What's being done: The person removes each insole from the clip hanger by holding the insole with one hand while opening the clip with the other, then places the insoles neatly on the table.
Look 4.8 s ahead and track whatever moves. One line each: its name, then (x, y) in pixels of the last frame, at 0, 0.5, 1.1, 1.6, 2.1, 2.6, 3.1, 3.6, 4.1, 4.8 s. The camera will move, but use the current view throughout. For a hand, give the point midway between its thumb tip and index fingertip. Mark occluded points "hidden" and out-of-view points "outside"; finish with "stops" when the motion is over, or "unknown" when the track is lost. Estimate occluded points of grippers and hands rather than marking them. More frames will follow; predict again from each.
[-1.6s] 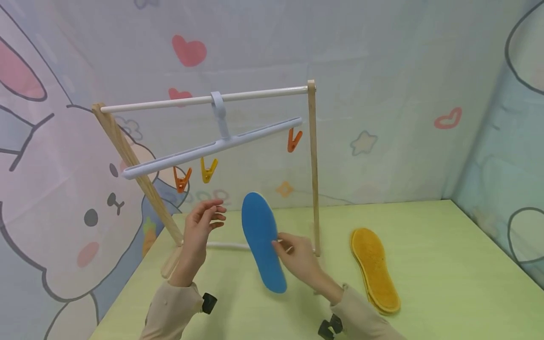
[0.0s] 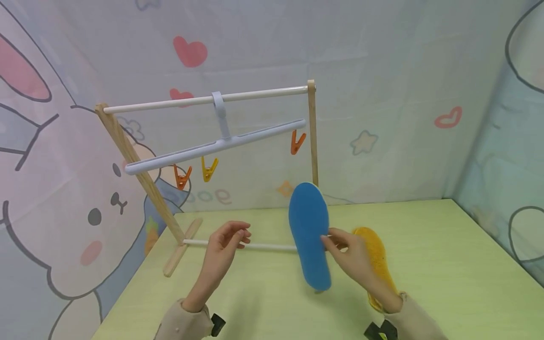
blue insole: (310, 236) (327, 236) (341, 235) (352, 235) (361, 235) (371, 239) (374, 241) (377, 246) stops
left hand: (247, 225) (250, 227) (255, 233) (258, 237) (259, 239) (260, 242) (261, 244) (263, 244) (262, 246) (262, 249)
right hand: (316, 234) (332, 232) (347, 231) (358, 229) (367, 229) (376, 227) stops

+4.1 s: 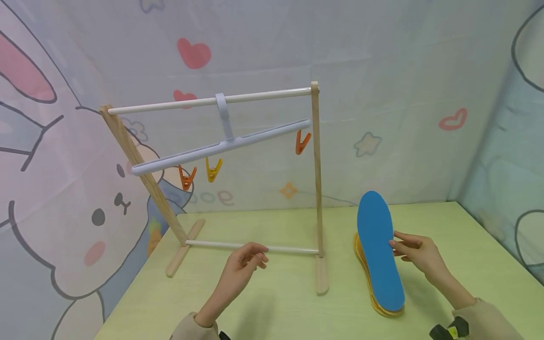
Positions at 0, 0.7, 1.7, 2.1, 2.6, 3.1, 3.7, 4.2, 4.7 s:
blue insole: (380, 250) (380, 251) (379, 254) (378, 256) (378, 258) (379, 263) (379, 265) (379, 267) hidden
right hand: (383, 231) (382, 231) (379, 234) (376, 236) (376, 237) (378, 241) (379, 245) (381, 249) unknown

